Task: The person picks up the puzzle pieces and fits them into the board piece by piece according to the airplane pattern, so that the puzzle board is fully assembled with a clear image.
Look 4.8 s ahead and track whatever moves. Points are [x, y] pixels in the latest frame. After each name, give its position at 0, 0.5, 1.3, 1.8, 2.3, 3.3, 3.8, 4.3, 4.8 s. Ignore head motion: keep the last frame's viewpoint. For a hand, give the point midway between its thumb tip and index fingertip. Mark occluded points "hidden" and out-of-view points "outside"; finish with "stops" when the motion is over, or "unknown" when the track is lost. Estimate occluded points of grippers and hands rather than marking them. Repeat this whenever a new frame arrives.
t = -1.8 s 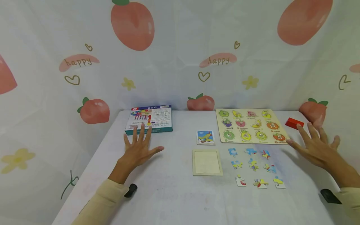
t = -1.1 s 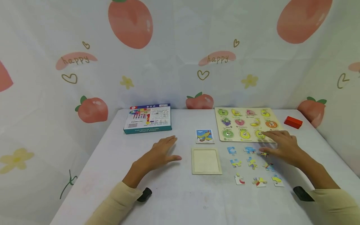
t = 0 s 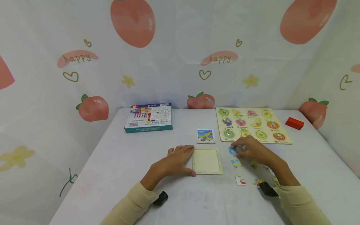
blue sky corner puzzle piece: [232, 151] [232, 152] [223, 152] [207, 154] [198, 154] stops
right hand: [231, 152] [232, 153] [224, 154] [209, 156] [199, 155] [200, 154] [201, 154] [220, 152] [242, 153]

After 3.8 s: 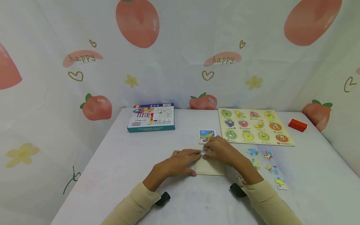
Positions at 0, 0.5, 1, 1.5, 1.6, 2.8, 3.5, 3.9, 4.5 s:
blue sky edge puzzle piece: [253, 152] [253, 152] [253, 152] [253, 152] [253, 152] [251, 151] [226, 150] [215, 151] [206, 153]
right hand: [203, 154] [222, 152] [245, 154] [254, 154] [254, 154] [253, 155] [228, 153] [216, 154] [209, 157]

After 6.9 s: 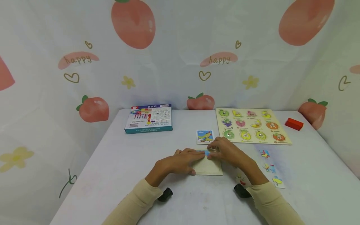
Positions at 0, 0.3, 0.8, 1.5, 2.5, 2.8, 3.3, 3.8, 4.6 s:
airplane tail corner puzzle piece: [265, 154] [265, 154] [265, 154] [265, 154] [265, 154] [264, 153] [261, 153] [243, 151] [215, 152]
right hand: [207, 154] [219, 153] [249, 154] [265, 156] [266, 155] [266, 156] [263, 156] [245, 153] [217, 154]

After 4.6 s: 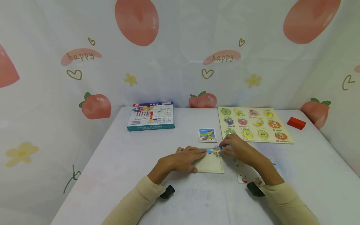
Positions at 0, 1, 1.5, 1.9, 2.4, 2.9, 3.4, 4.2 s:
right hand: [219, 152] [215, 155] [214, 155] [215, 155] [214, 155] [214, 153] [222, 155] [238, 166]

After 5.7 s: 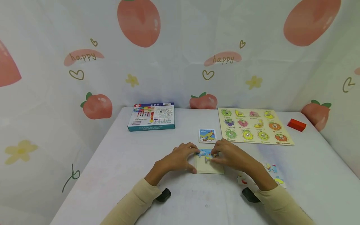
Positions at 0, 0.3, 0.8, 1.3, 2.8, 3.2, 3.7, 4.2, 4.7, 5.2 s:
blue and yellow edge puzzle piece: [209, 158] [203, 158] stops
right hand: [211, 161] [205, 161] [201, 161] [201, 162] [205, 159] [225, 158] [246, 163] [255, 169] stops

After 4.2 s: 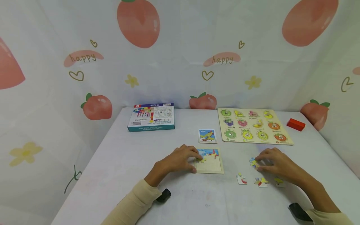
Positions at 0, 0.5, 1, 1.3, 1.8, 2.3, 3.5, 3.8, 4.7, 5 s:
yellow airplane body puzzle piece: [254, 163] [254, 163] [254, 162] [248, 161] [231, 157] [217, 158] [207, 160] stops
right hand: [255, 168] [255, 167] [255, 167] [249, 165] [233, 160] [218, 160] [208, 162] stops

